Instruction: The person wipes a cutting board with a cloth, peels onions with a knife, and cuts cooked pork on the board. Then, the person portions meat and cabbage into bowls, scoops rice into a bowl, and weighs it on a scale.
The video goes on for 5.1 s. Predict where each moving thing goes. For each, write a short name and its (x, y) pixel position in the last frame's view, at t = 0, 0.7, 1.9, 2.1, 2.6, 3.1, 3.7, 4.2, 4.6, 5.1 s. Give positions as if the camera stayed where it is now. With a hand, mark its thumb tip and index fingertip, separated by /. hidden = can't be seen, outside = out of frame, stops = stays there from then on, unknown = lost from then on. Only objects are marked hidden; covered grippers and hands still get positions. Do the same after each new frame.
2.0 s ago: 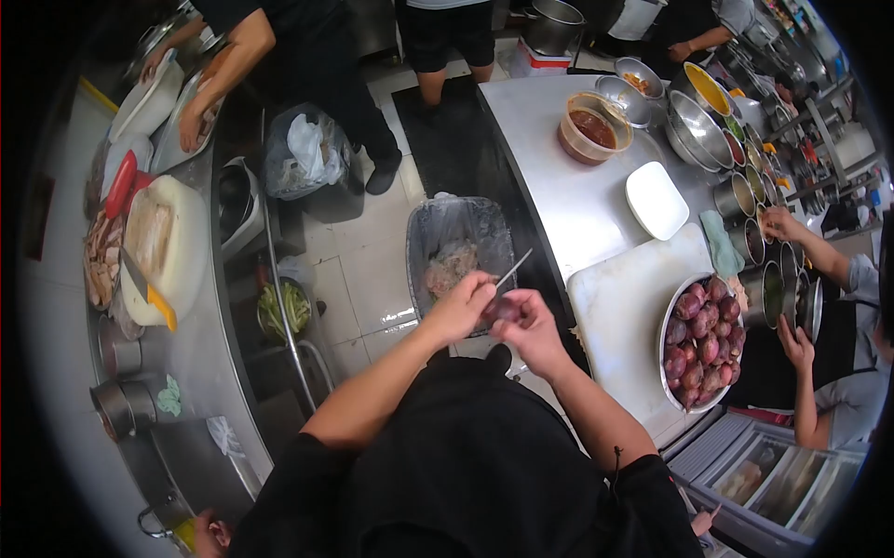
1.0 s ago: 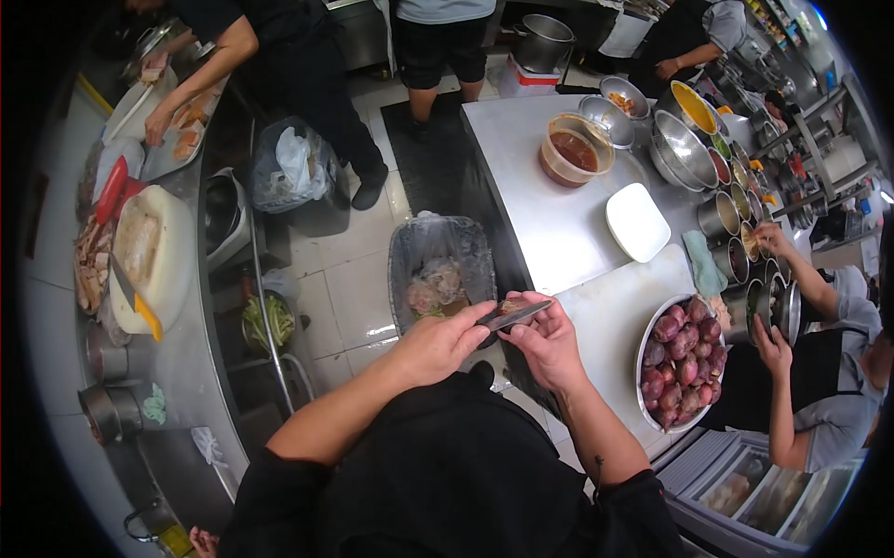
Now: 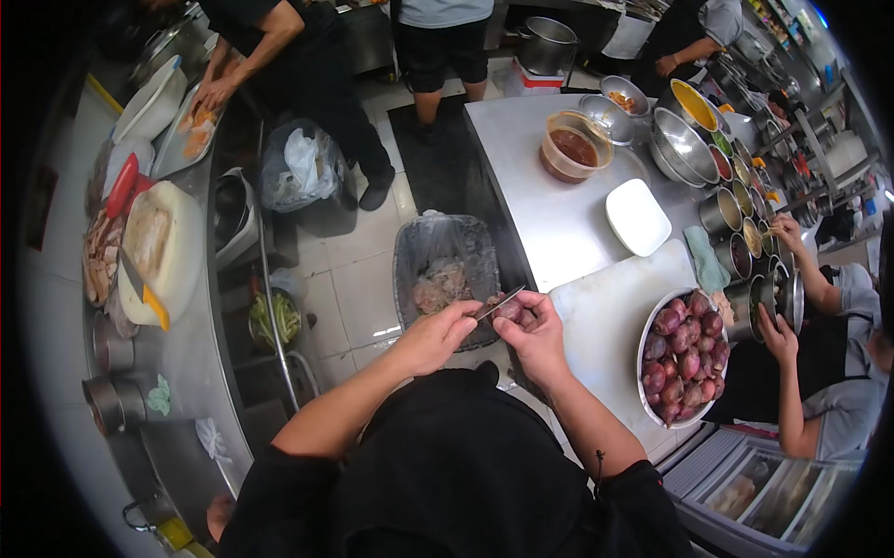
small steel knife: (492, 308) (506, 272) (497, 259) (534, 297) (530, 286) (530, 297) (534, 300) (538, 302) (518, 266) (512, 270)
red onion: (510, 310) (514, 295) (527, 296) (530, 296) (533, 303) (529, 310) (530, 311) (534, 300) stops
left hand: (475, 320)/(477, 306) (482, 287)/(477, 265) (483, 278)/(486, 256) (505, 311)/(514, 274) (508, 306)/(524, 280) (505, 317)/(524, 289) (510, 313)/(526, 287) (511, 309)/(515, 280) (498, 287)/(499, 258) (493, 285)/(495, 259)
right hand: (499, 321)/(516, 296) (522, 307)/(522, 272) (543, 306)/(532, 271) (537, 307)/(533, 272) (539, 309)/(534, 275) (533, 315)/(530, 279) (531, 315)/(531, 282) (538, 315)/(540, 284) (551, 311)/(549, 279) (548, 309)/(542, 278)

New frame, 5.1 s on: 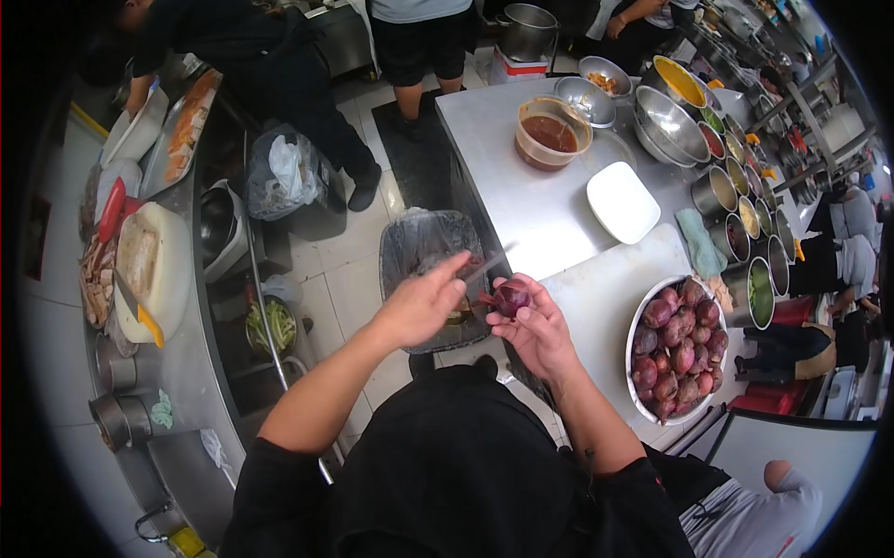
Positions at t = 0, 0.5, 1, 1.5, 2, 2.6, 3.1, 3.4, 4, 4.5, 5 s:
small steel knife: (481, 269) (495, 285) (513, 303) (492, 264) (510, 298) (510, 295) (497, 266) (516, 286) (509, 262) (527, 290) (513, 267)
left hand: (460, 286)/(463, 258) (476, 306)/(489, 284) (483, 314)/(497, 288) (471, 288)/(480, 268) (484, 318)/(500, 287) (479, 305)/(486, 272) (478, 291)/(484, 263) (493, 311)/(500, 279) (486, 288)/(494, 265) (503, 311)/(519, 279) (490, 289)/(502, 265)
right hand: (518, 310)/(514, 275) (517, 316)/(507, 282) (515, 312)/(508, 283) (518, 322)/(505, 292) (503, 323)/(508, 283) (512, 321)/(519, 281) (517, 316)/(524, 282) (523, 310)/(524, 278) (529, 315)/(526, 281) stops

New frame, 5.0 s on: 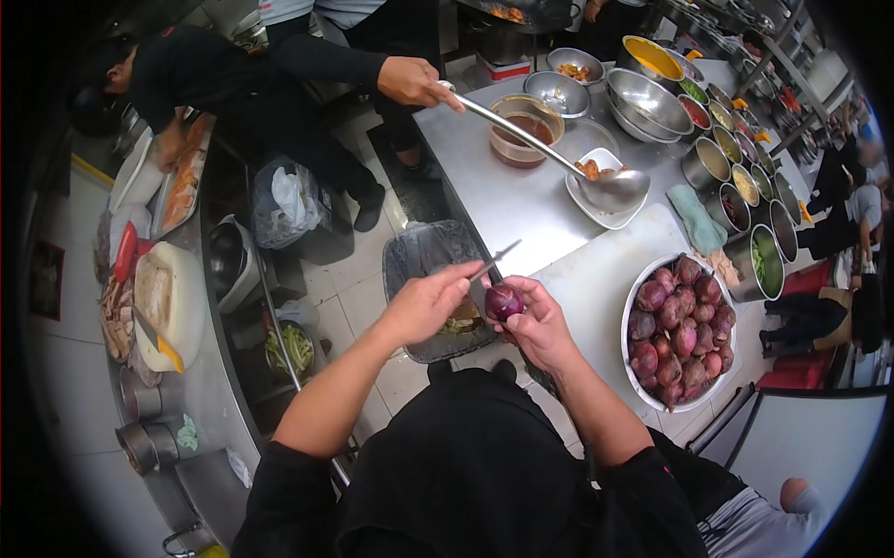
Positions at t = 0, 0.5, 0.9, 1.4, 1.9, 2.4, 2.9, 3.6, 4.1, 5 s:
small steel knife: (487, 265) (506, 289) (511, 289) (515, 293) (515, 291) (516, 290) (519, 284) (530, 286) (541, 281) (571, 307)
red onion: (503, 301) (511, 302) (511, 302) (517, 289) (519, 297) (522, 297) (524, 295) (530, 300) (544, 301) (566, 309)
left hand: (466, 289)/(477, 265) (482, 307)/(495, 281) (482, 304)/(492, 278) (488, 311)/(488, 275) (486, 310)/(498, 285) (490, 309)/(502, 276) (496, 305)/(507, 280) (508, 314)/(517, 288) (518, 305)/(525, 278) (547, 328)/(557, 298)
right hand: (509, 317)/(505, 280) (508, 313)/(513, 276) (511, 319)/(513, 278) (518, 303)/(520, 270) (509, 313)/(516, 276) (512, 314)/(521, 275) (522, 310)/(529, 276) (537, 310)/(535, 282) (554, 314)/(548, 284) (562, 326)/(566, 289)

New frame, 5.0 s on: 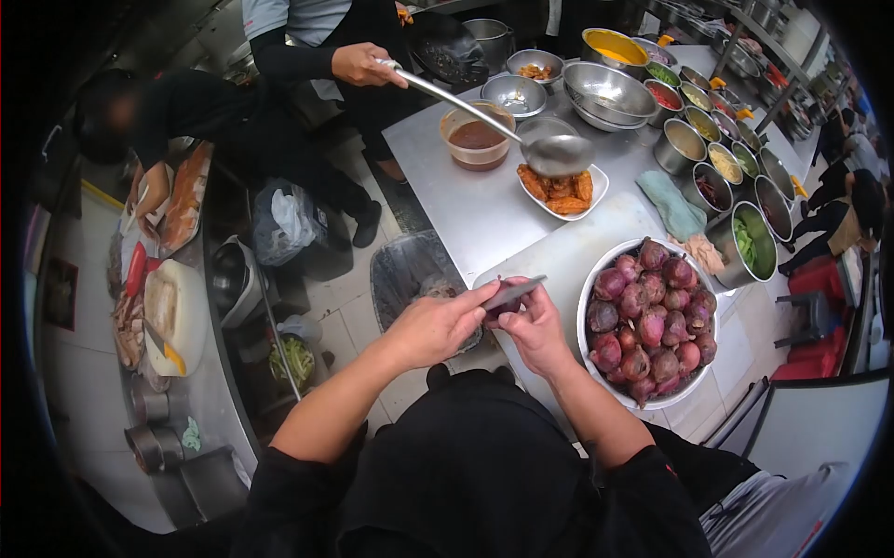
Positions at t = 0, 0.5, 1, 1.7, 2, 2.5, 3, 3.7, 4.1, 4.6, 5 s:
small steel knife: (506, 296) (462, 274) (468, 297) (465, 265) (485, 267) (549, 307) (509, 301) (550, 283) (553, 289) (557, 295) (557, 295)
red onion: (507, 300) (494, 298) (484, 297) (491, 296) (518, 314) (559, 324) (514, 314) (597, 332) (664, 296) stops
left hand: (479, 317)/(492, 288) (445, 297)/(450, 272) (434, 299)/(449, 268) (434, 285)/(452, 265) (450, 296)/(468, 258) (515, 317)/(526, 277) (474, 314)/(492, 289) (521, 305)/(534, 266) (567, 296)/(575, 261) (453, 228)/(438, 203) (502, 186)/(503, 185)
right hand: (501, 316)/(508, 281) (493, 313)/(497, 282) (468, 313)/(485, 279) (472, 314)/(490, 275) (507, 329)/(518, 288) (564, 339)/(560, 301) (517, 325)/(511, 291) (587, 353)/(614, 311) (669, 319)/(686, 291) (662, 220)/(666, 198) (602, 189)/(605, 189)

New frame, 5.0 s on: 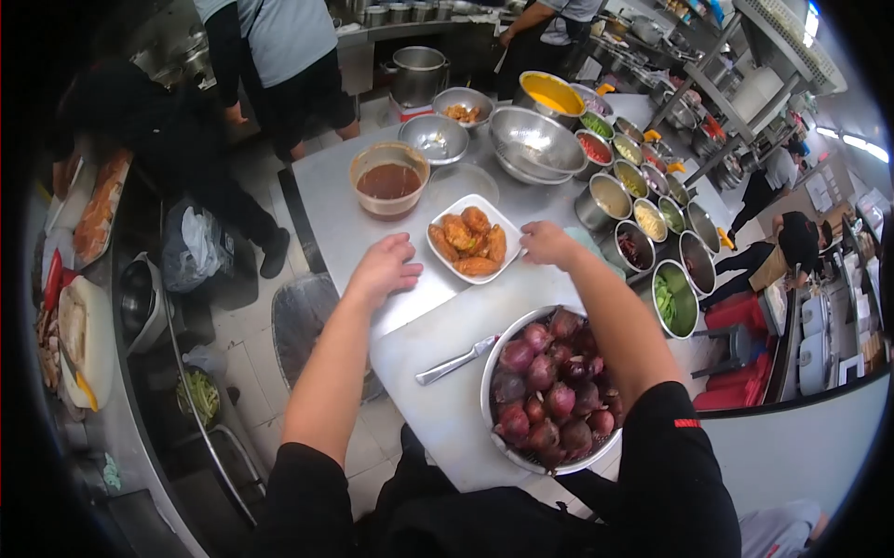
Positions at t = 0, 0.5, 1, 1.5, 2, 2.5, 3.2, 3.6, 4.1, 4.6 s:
white square dish: (474, 239) (553, 217) (742, 316) (745, 319) (745, 305) (744, 300) (769, 283) (796, 311) (807, 314) (800, 323)
left hand: (407, 244)/(409, 239) (497, 191)/(507, 200) (336, 330)/(329, 258) (379, 315)/(335, 250) (758, 170)/(723, 144) (734, 134)/(711, 120) (790, 193)/(782, 184) (783, 228)/(777, 227) (736, 251)/(734, 253) (755, 256)/(747, 255)
right hand: (516, 247)/(519, 245) (584, 223)/(578, 237) (750, 317)/(740, 318) (749, 333)/(742, 333) (749, 319)/(744, 318) (750, 312)/(745, 311) (770, 300)/(766, 299) (794, 327)/(791, 326) (803, 327)/(800, 328) (797, 333)/(794, 334)

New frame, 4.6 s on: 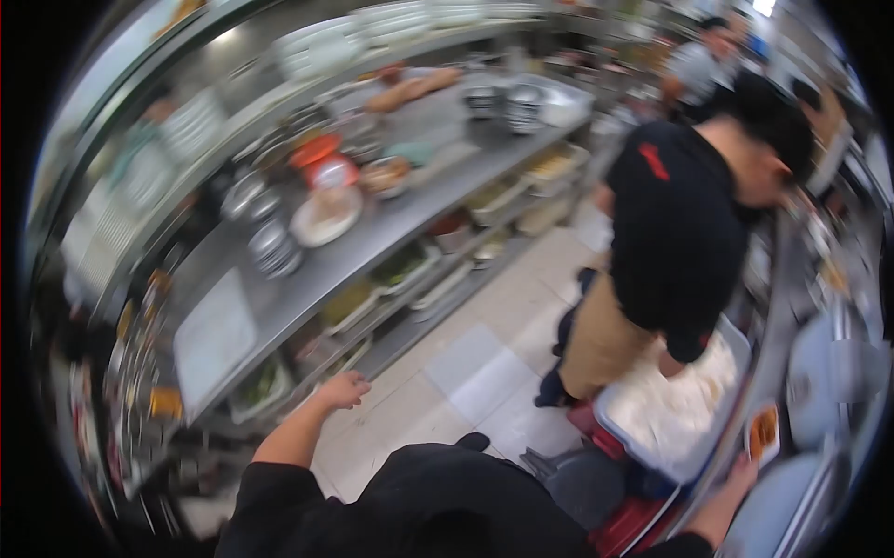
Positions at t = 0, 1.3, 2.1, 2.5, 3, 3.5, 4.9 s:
clear plastic lid: (122, 387) (122, 387) (122, 387) (122, 390) (115, 394) (103, 383) (108, 387)
left hand: (367, 388)/(363, 384) (189, 482)/(193, 484) (109, 461)/(110, 459) (111, 467)/(113, 464) (104, 432)/(109, 429) (101, 401)/(104, 398) (108, 388)/(103, 377)
right hand: (758, 452)/(752, 451) (186, 396)/(186, 390) (109, 409)/(111, 406) (122, 400)/(124, 398) (117, 406)/(118, 403) (93, 394)/(96, 394) (111, 416)/(115, 412)

